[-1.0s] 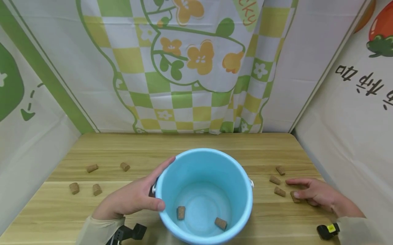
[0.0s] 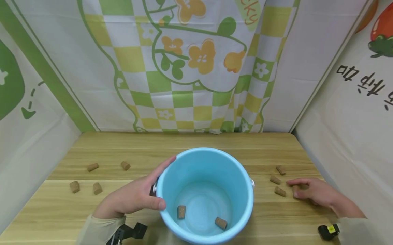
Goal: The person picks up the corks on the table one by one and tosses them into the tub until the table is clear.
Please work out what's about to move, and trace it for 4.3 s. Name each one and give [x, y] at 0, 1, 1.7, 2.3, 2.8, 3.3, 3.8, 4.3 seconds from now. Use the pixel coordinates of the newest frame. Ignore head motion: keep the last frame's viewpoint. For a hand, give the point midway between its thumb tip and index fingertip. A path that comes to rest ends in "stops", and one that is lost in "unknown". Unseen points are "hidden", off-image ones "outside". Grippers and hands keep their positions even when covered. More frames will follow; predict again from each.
brown cork: [296, 190] [299, 186] [298, 181] [298, 178] [294, 173] [288, 167] [280, 163] [272, 161]
right hand: [282, 186] [290, 180] [289, 175] [292, 172] [289, 168] [283, 163] [277, 158] [268, 158]

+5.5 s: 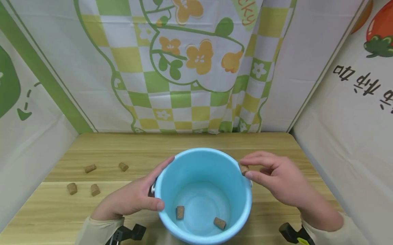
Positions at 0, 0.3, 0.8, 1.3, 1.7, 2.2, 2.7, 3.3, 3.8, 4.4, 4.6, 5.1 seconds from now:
brown cork: [244, 169] [240, 167] [234, 168] [197, 192] stops
right hand: [237, 167] [232, 166] [226, 167] [226, 168] [227, 168] [236, 160] [249, 153] [263, 147] [271, 151] [278, 153] [277, 156] [275, 161]

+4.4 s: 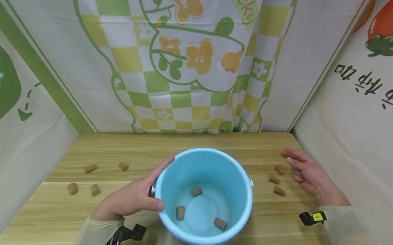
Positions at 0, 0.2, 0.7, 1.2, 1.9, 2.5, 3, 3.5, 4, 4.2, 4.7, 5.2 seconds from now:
brown cork: [279, 169] [279, 169] [279, 169] [279, 169] [279, 169] [280, 169] [281, 168] [282, 168] [282, 167] [283, 167] [284, 166] [289, 164]
right hand: [279, 153] [278, 156] [276, 161] [272, 164] [272, 166] [272, 165] [274, 164] [275, 163] [275, 163] [275, 163] [277, 162] [283, 161]

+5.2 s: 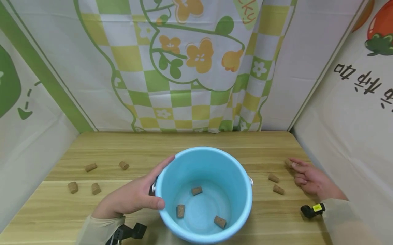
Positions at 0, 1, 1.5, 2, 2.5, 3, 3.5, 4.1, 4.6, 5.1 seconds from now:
brown cork: [289, 163] [278, 148] [268, 145] [260, 147] [252, 154] [246, 155] [242, 158] [194, 201] stops
right hand: [283, 160] [275, 146] [264, 144] [255, 146] [245, 151] [240, 153] [235, 157] [231, 160] [238, 157] [245, 151]

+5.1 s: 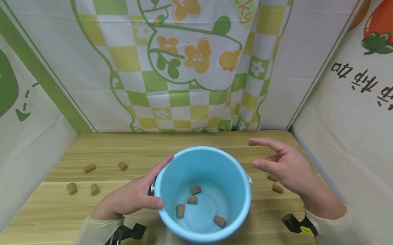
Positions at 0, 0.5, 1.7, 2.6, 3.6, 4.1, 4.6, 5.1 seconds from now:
right hand: [243, 151] [253, 145] [264, 158] [264, 166] stops

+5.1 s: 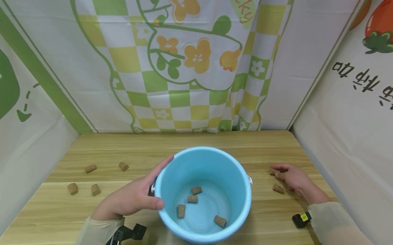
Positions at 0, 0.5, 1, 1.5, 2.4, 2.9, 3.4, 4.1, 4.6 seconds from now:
brown cork: [274, 171] [280, 168] [285, 161] [284, 148] [258, 155] [244, 161] [228, 172] [184, 197] [184, 197]
right hand: [265, 168] [271, 165] [279, 157] [278, 144] [254, 152] [239, 158] [224, 165] [231, 162] [243, 154]

